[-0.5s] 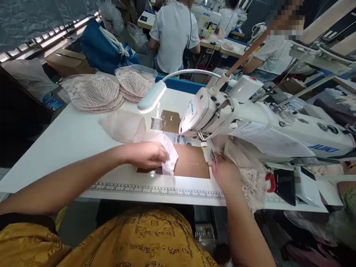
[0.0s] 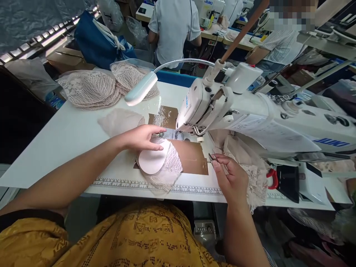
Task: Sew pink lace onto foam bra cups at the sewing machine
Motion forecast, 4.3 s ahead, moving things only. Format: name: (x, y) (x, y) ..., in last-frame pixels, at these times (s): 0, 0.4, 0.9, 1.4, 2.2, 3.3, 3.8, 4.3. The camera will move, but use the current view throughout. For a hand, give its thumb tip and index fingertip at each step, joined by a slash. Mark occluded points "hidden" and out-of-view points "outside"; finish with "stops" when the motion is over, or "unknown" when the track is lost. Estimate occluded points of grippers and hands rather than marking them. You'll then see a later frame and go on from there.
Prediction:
pink foam bra cup with lace: (159, 163) (157, 163) (156, 166) (157, 165) (157, 172) (176, 185) (166, 171) (164, 175)
small dark metal thread snips: (214, 159) (195, 153) (176, 138) (179, 144) (177, 144) (220, 178) (198, 161) (198, 157)
left hand: (162, 150)/(167, 133) (166, 150)/(163, 147) (169, 151)/(169, 151) (171, 149)/(172, 151) (170, 150)/(169, 154) unknown
right hand: (214, 161)/(212, 161) (191, 156)/(187, 149) (176, 143)/(172, 142) (174, 151)/(171, 146) (169, 151)/(168, 147) (176, 177)/(180, 168) (168, 162)/(174, 154) (170, 156)/(169, 153)

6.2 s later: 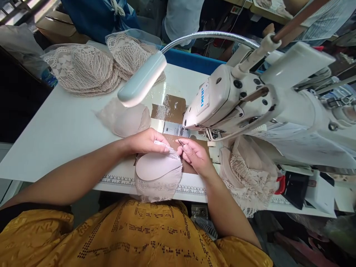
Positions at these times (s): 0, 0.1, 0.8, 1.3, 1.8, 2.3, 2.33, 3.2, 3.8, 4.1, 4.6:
small dark metal thread snips: (182, 145) (181, 146) (179, 146) (183, 150) (177, 150) (177, 150) (177, 150) (178, 148) (172, 147) stops
left hand: (171, 152)/(171, 151) (171, 152)/(171, 151) (168, 155)/(172, 151) (167, 149)/(167, 150) (169, 152)/(168, 154) (167, 148)/(166, 150) (166, 147)/(165, 149) (168, 152)/(171, 145) (171, 151)/(167, 155) (171, 151)/(164, 155) (170, 151)/(163, 154)
right hand: (182, 146)/(175, 141) (180, 149)/(174, 144) (174, 149)/(173, 144) (175, 152)/(173, 145) (171, 152)/(168, 148) (175, 146)/(174, 140) (176, 146)/(175, 139) (172, 153)/(168, 140) (173, 151)/(169, 145) stops

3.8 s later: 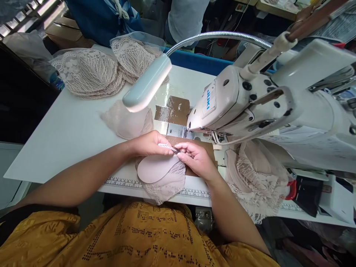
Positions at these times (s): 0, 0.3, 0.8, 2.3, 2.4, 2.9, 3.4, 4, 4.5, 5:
pink foam bra cup with lace: (161, 172) (161, 173) (161, 173) (167, 172) (168, 171) (164, 174) (188, 190) stops
pink foam bra cup with lace: (128, 121) (128, 121) (128, 121) (128, 121) (128, 121) (139, 133) (142, 162) (147, 161) (144, 164) (146, 164)
small dark metal thread snips: (176, 150) (176, 150) (178, 150) (180, 148) (182, 149) (164, 174) (197, 165) (179, 146) (177, 145) (178, 139)
left hand: (175, 154)/(171, 157) (176, 154)/(168, 158) (174, 154)/(167, 157) (158, 142)/(165, 139) (157, 137)/(164, 131) (146, 122)/(147, 113) (158, 136)/(155, 139) (150, 146)/(157, 135) (158, 150)/(160, 146) (166, 150)/(165, 152)
right hand: (177, 154)/(173, 148) (175, 153)/(171, 150) (175, 154)/(171, 150) (179, 154)/(177, 151) (180, 154)/(178, 152) (172, 168)/(164, 169) (184, 167)/(185, 169) (169, 149)/(170, 150) (166, 148)/(169, 147) (176, 142)/(171, 137)

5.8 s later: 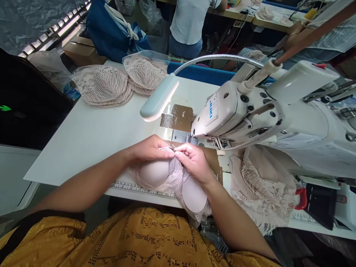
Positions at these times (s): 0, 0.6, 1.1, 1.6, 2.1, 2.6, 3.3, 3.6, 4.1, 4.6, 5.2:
small dark metal thread snips: (175, 148) (177, 148) (177, 150) stops
left hand: (175, 156)/(165, 160) (175, 157)/(172, 159) (170, 156)/(173, 148) (174, 155)/(173, 157) (169, 153)/(172, 149) (174, 158)/(173, 159) (173, 157)/(170, 161) stops

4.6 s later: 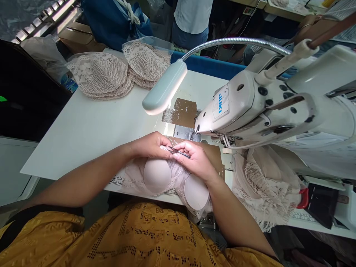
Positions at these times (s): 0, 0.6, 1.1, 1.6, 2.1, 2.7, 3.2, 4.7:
pink foam bra cup with lace: (156, 174) (157, 172) (158, 173) (159, 173) (157, 169) (162, 166) (163, 159) (174, 135)
small dark metal thread snips: (179, 152) (179, 149) (180, 154) (179, 153) (181, 150) (184, 146) (194, 149) (191, 154)
left hand: (175, 157)/(169, 156) (173, 155)/(170, 155) (176, 158)/(164, 159) (174, 158)/(172, 159) (166, 155)/(167, 153) (160, 142)/(161, 144) (159, 132)/(160, 130) (187, 146)/(193, 141)
right hand: (173, 155)/(173, 151) (174, 154)/(175, 146) (175, 156)/(173, 151) (172, 156)/(172, 146) (172, 152)/(174, 150) (179, 150)/(182, 155) (186, 149)/(183, 143) (197, 155)/(190, 143)

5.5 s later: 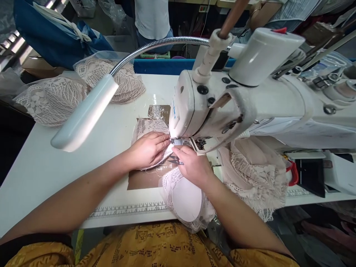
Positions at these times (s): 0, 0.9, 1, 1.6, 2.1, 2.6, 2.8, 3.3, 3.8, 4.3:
pink foam bra cup with lace: (186, 197) (186, 197) (186, 197) (186, 197) (186, 197) (186, 207) (177, 200) (65, 82) (107, 79) (107, 79)
pink foam bra cup with lace: (151, 142) (151, 141) (152, 140) (151, 140) (149, 138) (151, 151) (137, 158) outside (22, 101) (42, 103)
small dark metal thread snips: (176, 160) (174, 162) (174, 162) (175, 161) (175, 159) (199, 185) (191, 177) (97, 96) (193, 144) (257, 176)
left hand: (166, 151)/(172, 142) (166, 161)/(171, 157) (166, 161)/(171, 156) (167, 160)/(173, 153) (167, 157)/(173, 149) (153, 142)/(159, 129) (138, 148)/(142, 142) outside (78, 113)/(61, 87) (139, 130)/(136, 116)
right hand: (182, 161)/(171, 147) (180, 162)/(169, 151) (180, 161)/(170, 150) (181, 160)/(170, 149) (182, 160)/(172, 147) (192, 180)/(193, 180) (182, 176)/(183, 180) (84, 99)/(78, 88) (137, 145)/(125, 142) (251, 176)/(253, 165)

